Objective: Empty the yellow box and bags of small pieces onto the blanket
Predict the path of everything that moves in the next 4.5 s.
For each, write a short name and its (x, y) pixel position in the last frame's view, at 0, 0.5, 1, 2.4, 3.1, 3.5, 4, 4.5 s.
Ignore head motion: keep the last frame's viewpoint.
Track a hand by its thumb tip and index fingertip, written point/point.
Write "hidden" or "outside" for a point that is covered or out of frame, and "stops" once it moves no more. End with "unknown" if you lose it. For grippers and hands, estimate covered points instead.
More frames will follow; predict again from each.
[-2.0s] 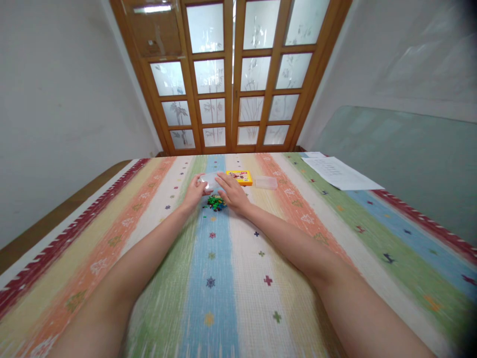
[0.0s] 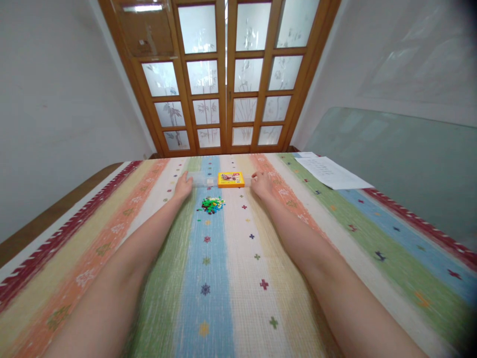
yellow box: (231, 180) (225, 181) (216, 181) (205, 179) (205, 180) (205, 180) (206, 180) (188, 180)
clear plastic bag: (198, 180) (191, 179) (181, 177) (168, 179) stops
clear plastic bag: (250, 182) (244, 182) (235, 181) (227, 183) (227, 183) (227, 183) (226, 183) (223, 182)
clear plastic bag with label: (209, 182) (203, 183) (196, 183) (174, 183) stops
left hand: (192, 178)/(188, 172) (183, 178)/(181, 172) (189, 183)/(191, 178) (218, 189)/(220, 182) (217, 188)/(220, 181) (215, 187)/(218, 181) (205, 182)/(208, 176) (189, 186)/(184, 178)
right hand: (256, 180)/(253, 178) (248, 181)/(246, 178) (240, 183)/(240, 175) (235, 182)/(234, 175) (235, 183)/(234, 175) (235, 182)/(233, 175) (234, 184)/(232, 178) (231, 189)/(229, 182)

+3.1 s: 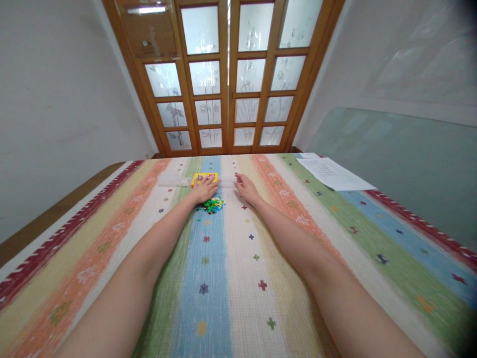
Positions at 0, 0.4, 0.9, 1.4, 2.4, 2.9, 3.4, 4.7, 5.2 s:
yellow box: (205, 180) (205, 180) (205, 180) (188, 179) stops
clear plastic bag: (170, 179) (170, 179) (170, 179) (170, 179) (161, 179) stops
clear plastic bag: (227, 183) (227, 183) (226, 183) (224, 183) (216, 181) stops
left hand: (217, 188)/(220, 182) (215, 187)/(219, 181) (206, 183)/(208, 176) (189, 186)/(185, 178) (162, 187)/(154, 174) (166, 185)/(152, 174) (168, 182)/(151, 174) (166, 181)/(158, 174) (165, 182)/(152, 173)
right hand: (236, 183)/(234, 176) (235, 183)/(234, 176) (234, 185)/(232, 179) (231, 189)/(229, 182) (225, 189)/(223, 180) (225, 188)/(223, 180) (224, 188)/(221, 183) stops

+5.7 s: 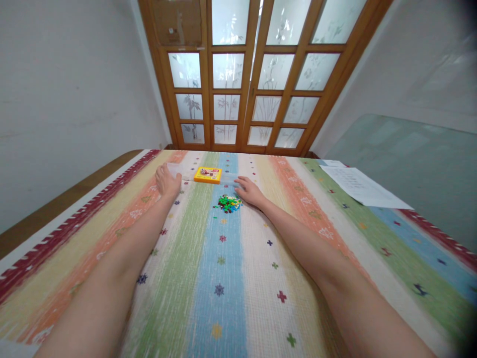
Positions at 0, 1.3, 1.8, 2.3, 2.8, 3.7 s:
yellow box: (208, 175) (196, 172) stops
pile of small green and multicolored pieces: (229, 203) (228, 203) (235, 202) hidden hidden (177, 192)
clear plastic bag: (175, 169) (161, 168) stops
clear plastic bag: (230, 179) (218, 176) stops
clear plastic bag with label: (187, 176) (175, 173) stops
left hand: (179, 174)/(166, 164) (223, 207)/(225, 191) (248, 206)/(245, 200) (238, 197)/(238, 197) (214, 192)/(214, 193) (204, 188)/(201, 191)
right hand: (236, 190)/(234, 182) (246, 194)/(242, 190) (250, 195)/(246, 192) (251, 195)/(246, 193) (251, 196)/(247, 195) (246, 202)/(243, 201)

